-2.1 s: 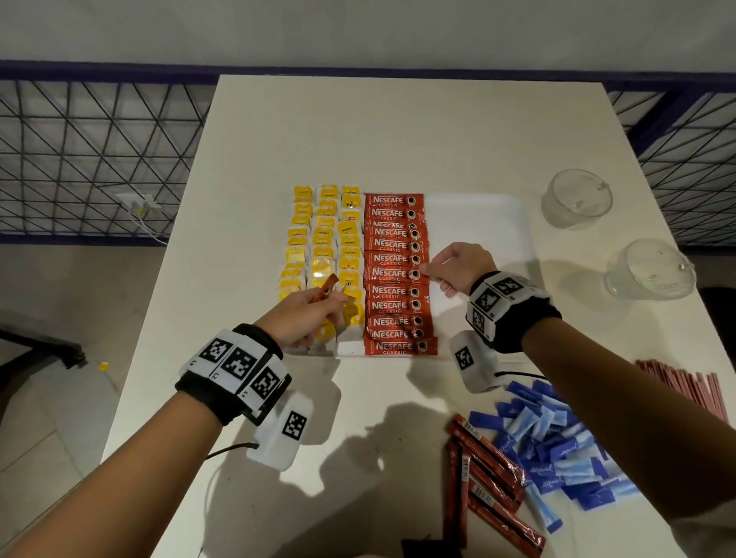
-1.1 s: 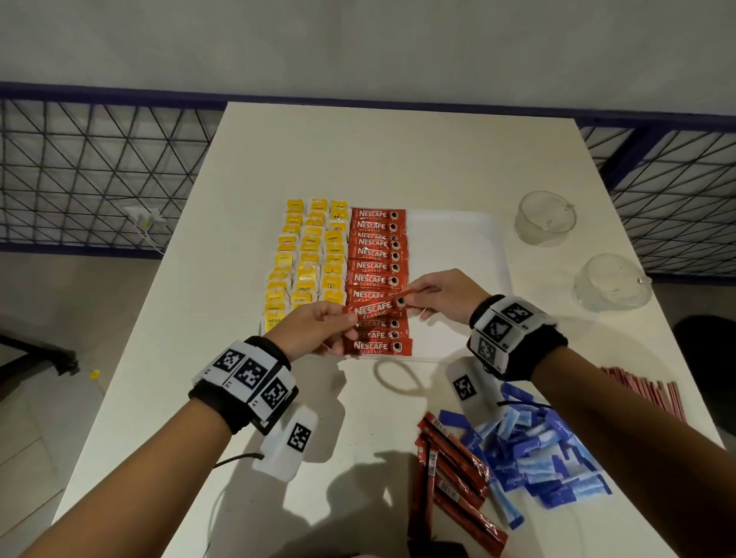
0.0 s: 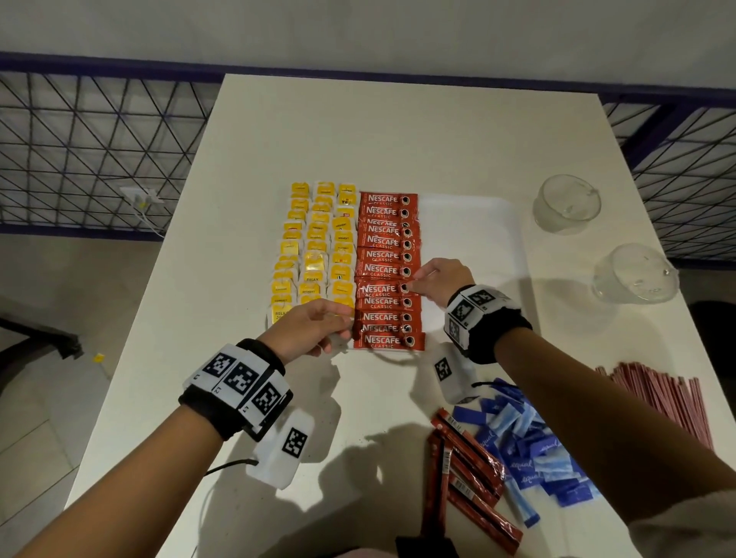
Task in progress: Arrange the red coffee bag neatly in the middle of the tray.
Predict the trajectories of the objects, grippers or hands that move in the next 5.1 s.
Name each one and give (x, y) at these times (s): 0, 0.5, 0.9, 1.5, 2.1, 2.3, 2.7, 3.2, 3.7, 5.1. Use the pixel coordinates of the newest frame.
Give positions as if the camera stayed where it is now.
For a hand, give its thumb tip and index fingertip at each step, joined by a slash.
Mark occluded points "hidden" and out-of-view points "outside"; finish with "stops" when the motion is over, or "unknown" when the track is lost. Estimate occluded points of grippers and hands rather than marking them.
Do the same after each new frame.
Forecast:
red Nescafe sachet: (384, 289) (387, 281) (388, 283) (386, 269) stops
bunch of red Nescafe sachets: (467, 477) (467, 477) (467, 477) (448, 477) (399, 424) (387, 403) (375, 374) (333, 336) (312, 305) (341, 335)
red Nescafe sachet: hidden hidden hidden hidden hidden hidden (413, 356) (400, 333) (365, 308) (387, 280)
left hand: (351, 314)/(355, 310) (350, 317)/(355, 316) (366, 335)/(370, 332) (456, 474)/(429, 443) (379, 428)/(370, 435) (372, 405)/(357, 403) (408, 377)/(409, 376) (369, 317)/(363, 334) (347, 297)/(332, 318) (371, 314)/(376, 331)
right hand: (405, 281)/(417, 278) (414, 280)/(421, 277) (417, 283)/(428, 282) (456, 501)/(434, 418) (415, 452)/(408, 411) (405, 436)/(412, 426) (359, 361)/(364, 354) (367, 270)/(369, 292) (377, 310)/(378, 318) (379, 288)/(380, 268)

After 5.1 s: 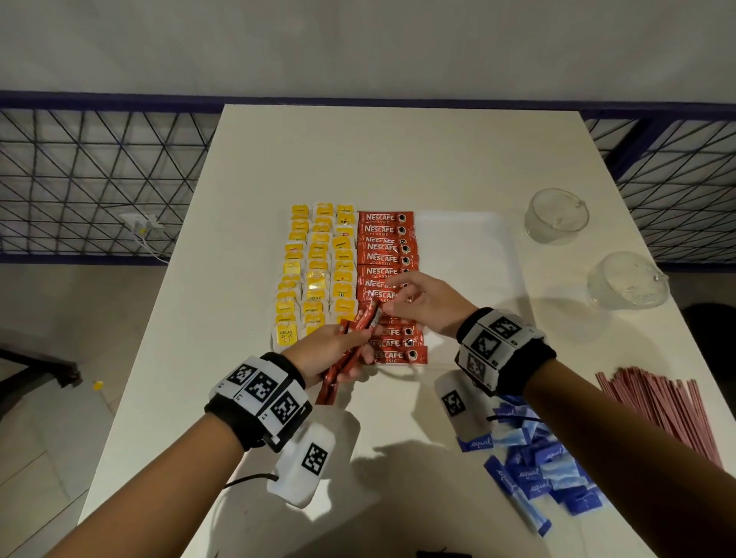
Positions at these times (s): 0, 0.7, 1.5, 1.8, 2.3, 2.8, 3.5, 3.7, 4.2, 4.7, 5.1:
bunch of red Nescafe sachets: (345, 351) (331, 341) (370, 313) (357, 312) (334, 308) (341, 313) (334, 326) (331, 328) (329, 318) (357, 322) hidden
red Nescafe sachet: (366, 319) (384, 337) (392, 327) (399, 333) (388, 321) (389, 309) stops
red Nescafe sachet: hidden hidden hidden hidden hidden hidden (389, 326) (391, 326) (392, 319) (391, 312) (393, 343)
left hand: (374, 330)/(380, 346) (364, 348)/(369, 332) (401, 326)/(394, 320) (385, 321)/(383, 317) (349, 320)/(353, 314) (363, 313)/(363, 320) (372, 323)/(363, 343) (367, 319)/(368, 337) (365, 323)/(371, 318) (397, 323)/(383, 334) (385, 346)/(383, 341)
right hand: (381, 303)/(381, 285) (403, 338)/(405, 329) (397, 321)/(401, 308) (423, 321)/(426, 318) (409, 316)/(420, 318) (409, 307)/(424, 307) (414, 319)/(418, 316) (418, 322)/(418, 314) (422, 325)/(417, 314) (389, 346)/(408, 347) (413, 339)/(420, 341)

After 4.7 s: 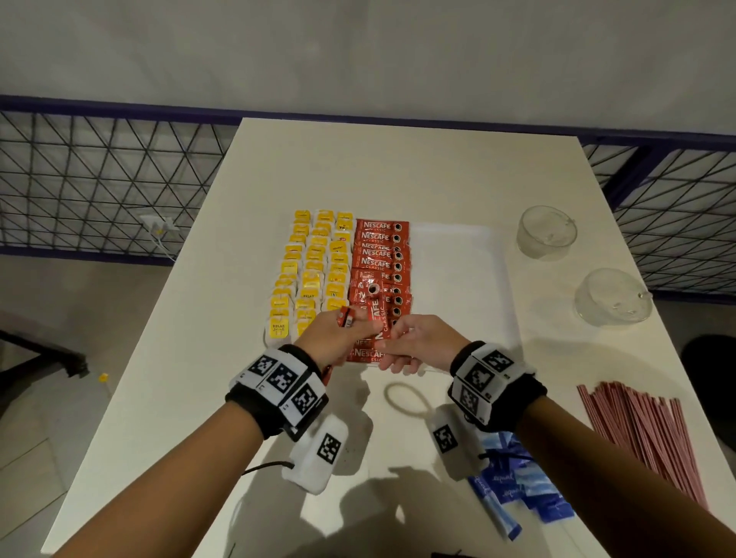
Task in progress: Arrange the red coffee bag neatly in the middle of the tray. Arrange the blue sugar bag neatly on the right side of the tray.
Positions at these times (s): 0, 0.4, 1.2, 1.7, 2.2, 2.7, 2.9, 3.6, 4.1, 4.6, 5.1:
red Nescafe sachet: (376, 311) (378, 342) (378, 329) stops
red Nescafe sachet: hidden hidden hidden (356, 325) (375, 321) (382, 341) (382, 335) (378, 340) stops
bunch of blue sugar sachets: (523, 477) (523, 477) (523, 477) (523, 477) (523, 477) (523, 477) (523, 477) (523, 477) (519, 457) (492, 434) (540, 418)
left hand: (381, 322)/(367, 331) (370, 344)/(368, 339) (347, 328)/(347, 327) (349, 269)/(381, 270) (348, 292)/(366, 318) (357, 342)/(363, 322) (348, 330)/(349, 312) (372, 367)/(380, 361) (495, 479)/(499, 398) (488, 414)/(491, 388) (487, 386)/(488, 381)
right hand: (371, 342)/(390, 344) (396, 338)/(403, 340) (394, 328)/(416, 321) (356, 339)/(364, 340) (396, 336)/(399, 326) (413, 342)/(408, 328) (411, 340)/(410, 329) (426, 340)/(428, 333) (556, 513)/(534, 407) (525, 448)/(524, 411) (570, 427)/(564, 418)

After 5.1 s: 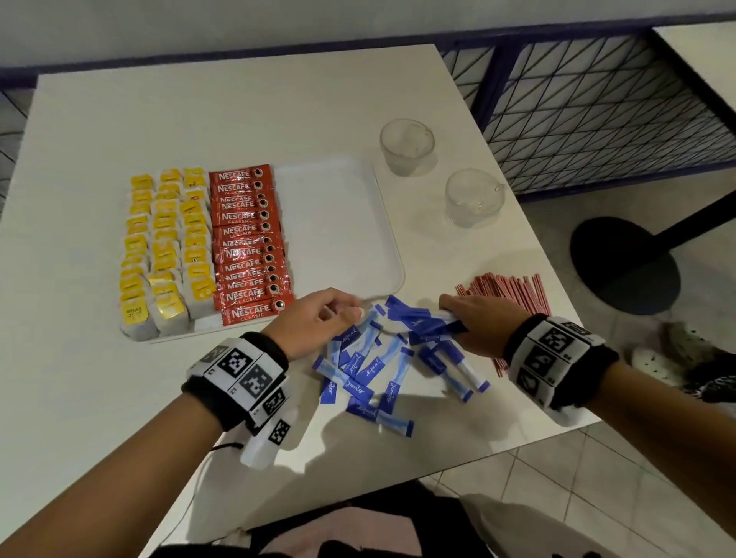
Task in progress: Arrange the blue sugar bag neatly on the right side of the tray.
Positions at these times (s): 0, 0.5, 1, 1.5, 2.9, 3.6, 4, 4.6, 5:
bunch of blue sugar sachets: (423, 323) (388, 296) (277, 255) (225, 271) (203, 222) (190, 196) (172, 200) (178, 201) (190, 201)
blue sugar sachet: hidden hidden hidden hidden (251, 205) (298, 171) (301, 168) (300, 172) (278, 160)
left hand: (360, 308)/(362, 303) (351, 318)/(353, 270) (310, 255)/(312, 245) (222, 228)/(209, 244) (231, 186)/(234, 203) (213, 169)/(225, 169) (195, 172)/(200, 168) (202, 175)/(206, 169) (216, 172)/(213, 180)
right hand: (444, 323)/(440, 317) (396, 312)/(402, 311) (295, 299)/(284, 297) (244, 313)/(226, 274) (239, 217)/(248, 236) (318, 172)/(319, 181) (322, 170)/(321, 169) (320, 169)/(327, 170) (242, 165)/(255, 179)

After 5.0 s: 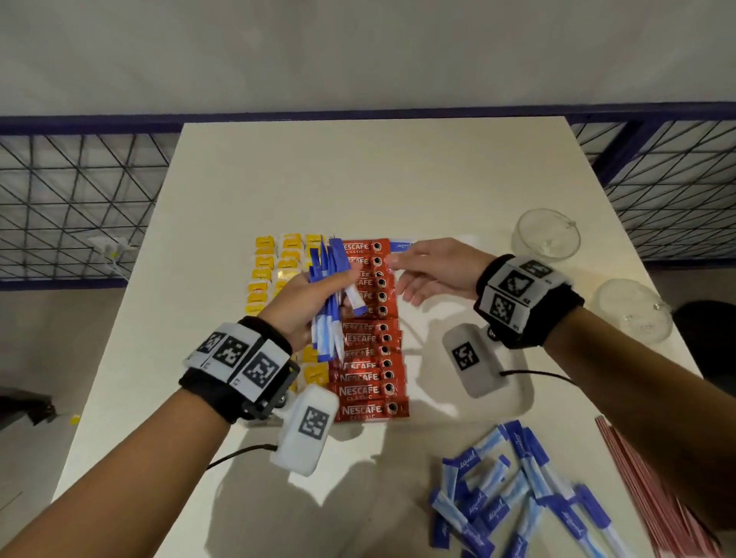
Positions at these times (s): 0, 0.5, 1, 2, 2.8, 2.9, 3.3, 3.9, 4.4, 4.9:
bunch of blue sugar sachets: (330, 297) (329, 331) (317, 328) (303, 312) (319, 311) (328, 313) (347, 314) (347, 310) (337, 296) (330, 300)
blue sugar sachet: (352, 293) (383, 283) (380, 294) (417, 255) stops
blue sugar sachet: hidden hidden hidden hidden hidden hidden (372, 326) (396, 309) (415, 268) (417, 267)
left hand: (361, 268)/(358, 279) (362, 276)/(357, 302) (355, 283)/(342, 303) (315, 256)/(325, 283) (317, 258)/(322, 285) (321, 258)/(330, 289) (358, 274)/(374, 290) (377, 293)/(379, 292) (358, 274)/(361, 281) (351, 277)/(354, 280)
right hand: (384, 260)/(392, 273) (396, 317)/(409, 309) (388, 308)/(397, 294) (436, 263)/(451, 250) (396, 256)/(414, 260) (363, 290)/(379, 289) (357, 336)/(370, 317) (397, 306)/(399, 307) (445, 276)/(437, 268) (443, 272)/(442, 267)

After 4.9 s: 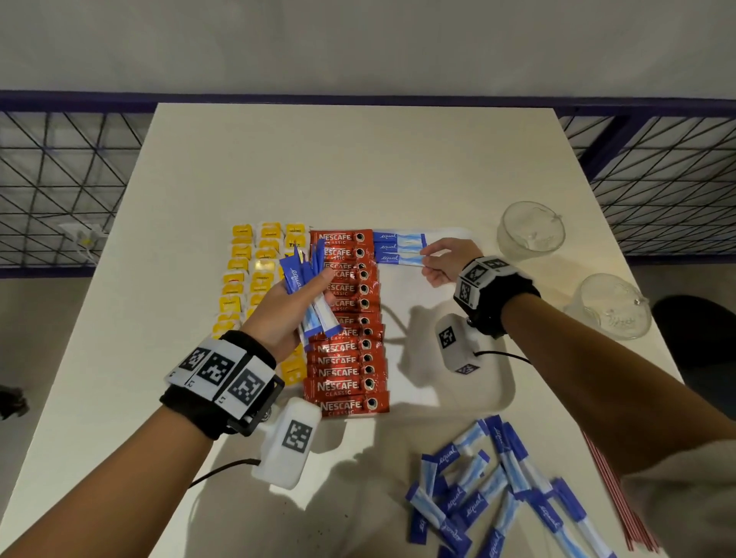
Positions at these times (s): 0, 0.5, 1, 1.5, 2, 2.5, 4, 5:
bunch of blue sugar sachets: (308, 292) (308, 295) (308, 296) (314, 296) (311, 309) (331, 302) (300, 300) (311, 312)
blue sugar sachet: hidden hidden hidden (354, 306) (378, 284) (407, 285) (400, 270) (402, 266)
left hand: (330, 268)/(334, 272) (330, 270)/(337, 271) (329, 272)/(335, 278) (340, 280)/(349, 300) (348, 277)/(351, 289) (370, 279)/(376, 284) (333, 282)/(326, 293) (334, 291)/(344, 295)
right hand: (427, 264)/(426, 260) (407, 257)/(434, 254) (404, 257)/(428, 250) (356, 302)/(370, 303) (386, 301)/(398, 318) (424, 296)/(420, 278) (400, 271)/(428, 257) (404, 254)/(435, 246)

